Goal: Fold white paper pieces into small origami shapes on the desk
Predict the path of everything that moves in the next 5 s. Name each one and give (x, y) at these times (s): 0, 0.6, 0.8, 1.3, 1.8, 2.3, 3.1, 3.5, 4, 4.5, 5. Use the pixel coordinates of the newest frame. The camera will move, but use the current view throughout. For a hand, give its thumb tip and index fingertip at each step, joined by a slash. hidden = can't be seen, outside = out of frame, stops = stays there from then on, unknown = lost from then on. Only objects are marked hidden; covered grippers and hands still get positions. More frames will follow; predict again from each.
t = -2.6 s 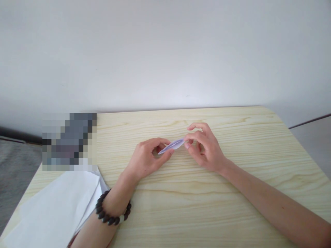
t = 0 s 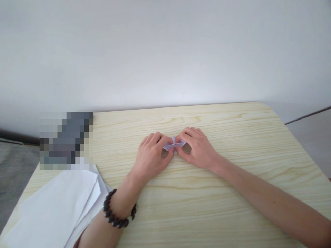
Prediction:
white origami paper boat: (175, 145) (172, 140) (169, 137) (170, 139) (171, 142) (170, 140) (171, 142) (170, 138) (206, 121) (251, 108) (236, 111)
left hand: (172, 148)/(172, 144) (163, 141)/(164, 139) (160, 138)/(159, 136) (159, 139)/(160, 139) (160, 139)/(161, 141) (161, 141)/(165, 139) (161, 140)/(162, 141) (159, 140)/(159, 136) (170, 141)/(171, 133) (175, 138)/(175, 130) (175, 138)/(175, 129)
right hand: (177, 147)/(176, 144) (178, 141)/(177, 137) (182, 135)/(180, 134) (182, 136)/(180, 137) (181, 137)/(180, 140) (181, 139)/(179, 139) (181, 139)/(178, 140) (180, 139)/(179, 132) (219, 119)/(214, 117) (268, 110)/(261, 109) (252, 110)/(245, 110)

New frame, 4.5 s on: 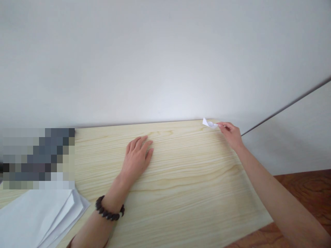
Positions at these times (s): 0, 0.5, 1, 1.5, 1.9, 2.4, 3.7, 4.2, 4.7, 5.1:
white origami paper boat: (209, 124) (199, 127) (215, 124) stops
small white paper sheet: hidden hidden hidden hidden hidden hidden (58, 226) (51, 222) (98, 183) (120, 171)
right hand: (218, 125)/(216, 125) (208, 125)/(206, 125) (226, 125)/(222, 124) (223, 127)/(226, 124) (187, 143)/(185, 140) (139, 157)/(134, 154) (140, 160)/(135, 157) (140, 160)/(136, 157) (137, 162)/(135, 159) (146, 152)/(144, 149)

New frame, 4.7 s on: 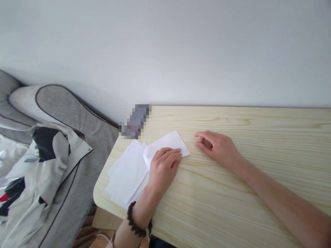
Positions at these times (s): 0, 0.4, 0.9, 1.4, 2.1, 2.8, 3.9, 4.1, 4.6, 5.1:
small white paper sheet: (167, 149) (182, 145) (202, 131) (201, 139) (204, 138) (206, 140) (210, 135) (211, 146) (203, 139) (203, 139)
left hand: (181, 157)/(184, 156) (195, 163)/(202, 155) (198, 134)/(189, 119) (192, 131)/(193, 128) (199, 134)/(199, 132) (200, 136)/(203, 135) (190, 128)/(199, 139) (203, 139)/(203, 137) (198, 131)/(197, 129) (196, 128)/(197, 129)
right hand: (198, 142)/(196, 138) (209, 134)/(206, 130) (217, 127)/(218, 118) (216, 130)/(216, 113) (218, 131)/(219, 130) (220, 128)/(218, 130) (225, 125)/(229, 128) (222, 133)/(223, 130) (216, 133)/(215, 140) (223, 133)/(207, 133)

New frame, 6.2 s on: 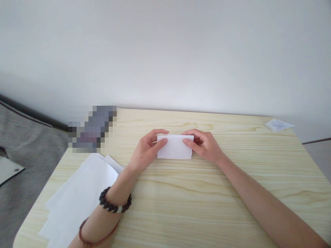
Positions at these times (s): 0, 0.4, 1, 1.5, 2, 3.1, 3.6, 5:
small white paper sheet: (175, 147) (174, 148) (175, 148) (176, 151) (176, 152) (177, 151) (178, 158) (175, 154)
left hand: (170, 140)/(168, 134) (171, 138)/(168, 137) (170, 138)/(168, 136) (172, 139)/(169, 138) (173, 140)/(170, 140) (173, 141)/(170, 139) (177, 145)/(175, 145) (172, 140)/(169, 141)
right hand: (184, 141)/(182, 138) (183, 144)/(181, 139) (183, 145)/(181, 139) (184, 143)/(181, 138) (182, 143)/(181, 142) (183, 144)/(182, 142) (180, 147)/(179, 147) (184, 146)/(186, 147)

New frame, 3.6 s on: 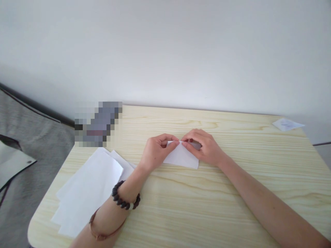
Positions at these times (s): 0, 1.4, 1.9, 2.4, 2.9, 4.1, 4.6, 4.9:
small white paper sheet: (181, 155) (178, 151) (170, 140) (184, 153) (189, 151) (181, 145) (176, 145) (178, 144)
left hand: (180, 142)/(178, 143) (175, 137)/(173, 139) (164, 129)/(162, 130) (181, 142)/(180, 140) (171, 140)/(173, 141) (173, 141)/(177, 134) stops
right hand: (184, 144)/(183, 144) (187, 143)/(189, 145) (195, 135)/(199, 139) (185, 145)/(184, 146) (190, 140)/(189, 144) (187, 133)/(183, 133) (189, 145)/(178, 139) (191, 141)/(180, 136)

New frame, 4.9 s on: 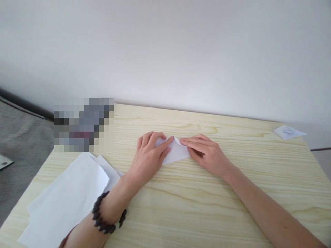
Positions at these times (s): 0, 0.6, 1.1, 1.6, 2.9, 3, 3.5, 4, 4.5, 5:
right hand: (189, 148)/(176, 142) (187, 153)/(173, 148) (187, 153)/(174, 148) (187, 153)/(174, 149) (188, 153)/(176, 150) (189, 153)/(176, 150) (188, 153)/(176, 151) (186, 153)/(176, 150) (195, 157)/(185, 152) (189, 152)/(181, 148)

